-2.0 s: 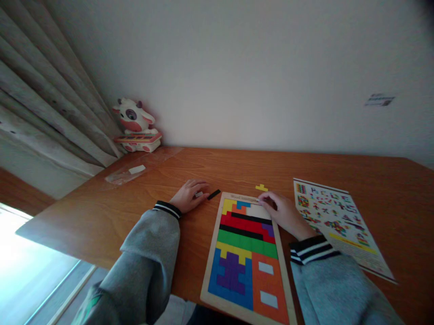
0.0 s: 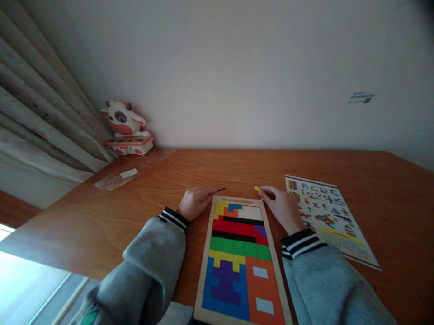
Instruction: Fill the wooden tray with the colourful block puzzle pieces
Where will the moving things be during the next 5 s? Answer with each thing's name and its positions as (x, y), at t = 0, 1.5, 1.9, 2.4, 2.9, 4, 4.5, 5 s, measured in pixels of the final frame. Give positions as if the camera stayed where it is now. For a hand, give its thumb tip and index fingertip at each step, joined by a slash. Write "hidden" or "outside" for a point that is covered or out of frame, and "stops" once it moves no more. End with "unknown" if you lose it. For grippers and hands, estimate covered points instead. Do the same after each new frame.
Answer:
black bar puzzle piece: (219, 190) (247, 208) (245, 207) (245, 207) (246, 205) (251, 207) stops
left hand: (213, 195)/(218, 192) (240, 215)/(243, 209) (240, 214)/(242, 208) (239, 214)/(241, 208) (239, 214)/(242, 208) (240, 214)/(244, 207) (246, 234)/(249, 234) (232, 202)/(237, 200)
right hand: (260, 192)/(259, 190) (251, 212)/(250, 209) (250, 208)/(248, 207) (250, 208)/(247, 207) (251, 206)/(248, 207) (260, 195)/(254, 192) (262, 194)/(262, 191) (261, 192)/(259, 188)

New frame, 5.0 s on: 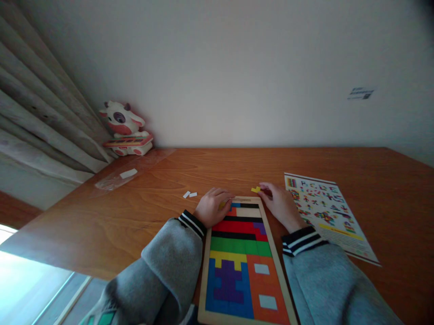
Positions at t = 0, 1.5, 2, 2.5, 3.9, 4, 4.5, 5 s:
yellow T-shaped puzzle piece: (256, 190) (248, 212) (251, 212) (251, 212) (247, 212) (247, 213) (245, 212) (244, 212)
left hand: (231, 201)/(236, 199) (236, 209)/(240, 208) (244, 226)/(249, 222) (243, 225)/(247, 223) (227, 226)/(232, 206) (228, 227)/(233, 208) stops
right hand: (260, 191)/(258, 186) (249, 209)/(247, 207) (265, 197)/(263, 195) (265, 200)/(264, 198) (253, 209)/(254, 194) (252, 209)/(253, 194) (250, 209)/(252, 196) (249, 209)/(251, 196)

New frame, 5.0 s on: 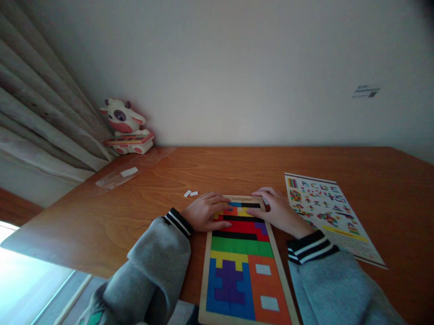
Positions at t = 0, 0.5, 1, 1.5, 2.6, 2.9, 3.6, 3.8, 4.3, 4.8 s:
black bar puzzle piece: (251, 205) (251, 205) (251, 205) (251, 205) (251, 205) (251, 205) (246, 203) (245, 204) (237, 204) (230, 200)
yellow T-shaped puzzle piece: (245, 212) (247, 212) (248, 212) (254, 212) stops
left hand: (229, 227)/(233, 209) (229, 227)/(233, 211) (229, 227)/(233, 211) (229, 226)/(233, 211) (226, 217)/(231, 209) (226, 218)/(231, 209) (227, 218)/(231, 209) (227, 218)/(231, 209) (234, 211)/(233, 204) (230, 199)/(227, 201)
right hand: (250, 209)/(252, 196) (251, 209)/(253, 196) (252, 209)/(252, 197) (257, 210)/(253, 197) (255, 206)/(253, 203) (248, 216)/(247, 212) (244, 204)/(240, 204) (245, 202)/(241, 204) (241, 203)/(237, 204) (252, 206)/(251, 192)

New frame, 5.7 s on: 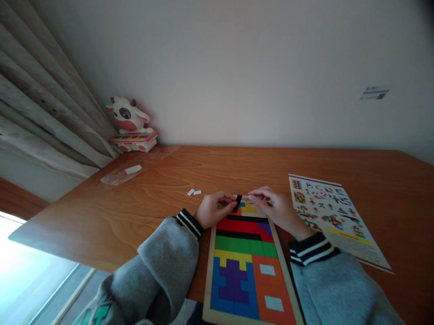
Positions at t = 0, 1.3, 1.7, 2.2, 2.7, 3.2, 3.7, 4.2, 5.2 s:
black bar puzzle piece: (237, 203) (253, 212) stops
left hand: (237, 204)/(235, 201) (244, 227)/(251, 220) (243, 232)/(251, 223) (243, 233)/(252, 221) (243, 229)/(250, 219) (243, 227)/(249, 218) (211, 193)/(207, 190) (208, 192)/(207, 197) (210, 193)/(212, 193)
right hand: (251, 197)/(249, 196) (269, 196)/(268, 197) (269, 200)/(268, 201) (270, 201)/(270, 202) (261, 198)/(257, 199) (257, 196)/(255, 197) (265, 188)/(262, 191) (265, 189)/(263, 193) (262, 192)/(261, 196)

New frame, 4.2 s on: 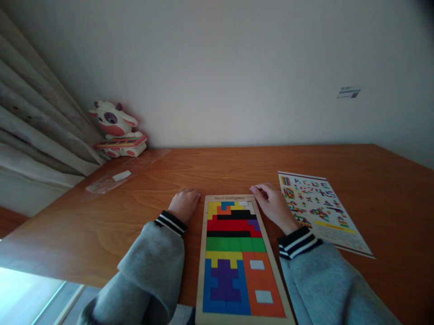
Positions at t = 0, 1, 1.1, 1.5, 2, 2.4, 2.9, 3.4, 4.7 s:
small white puzzle block: hidden hidden hidden (219, 199) (239, 197) (252, 198) (250, 204) (248, 201) (251, 200)
small white puzzle block: (181, 195) (181, 195) (181, 195) (181, 195) (181, 195) (189, 195) (200, 196) (212, 196) (223, 203)
left hand: (199, 194)/(198, 199) (200, 195)/(203, 195) (202, 195)/(204, 195) (220, 204)/(220, 197) (226, 211)/(226, 201) (197, 195)/(199, 195) (200, 197)/(204, 197) (210, 197)/(215, 196) (222, 207)/(223, 206)
right hand: (253, 188)/(252, 192) (251, 191)/(250, 195) (251, 191)/(249, 194) (247, 198)/(245, 199) (238, 202)/(237, 204) (253, 195)/(249, 195) (250, 199)/(249, 199) (252, 200)/(252, 200) (253, 200)/(248, 200)

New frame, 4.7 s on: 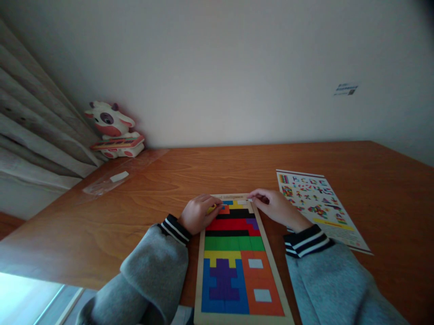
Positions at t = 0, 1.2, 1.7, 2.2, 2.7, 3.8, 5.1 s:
black bar puzzle piece: (239, 210) (239, 210) (239, 210) (239, 211) (245, 188) hidden (253, 192)
yellow T-shaped puzzle piece: (236, 205) (236, 205) (236, 205) (236, 205) (236, 205) (234, 199) (249, 184)
left hand: (221, 207)/(222, 206) (222, 209)/(223, 209) (223, 211)/(224, 209) (223, 211)/(223, 210) (224, 212)/(227, 211) (223, 208)/(225, 206) (237, 217)/(241, 212)
right hand: (252, 198)/(247, 199) (248, 206)/(248, 202) (244, 215)/(245, 209) (243, 211)/(246, 212) (250, 192)/(250, 192) (239, 198)/(235, 201) (254, 183)/(251, 187)

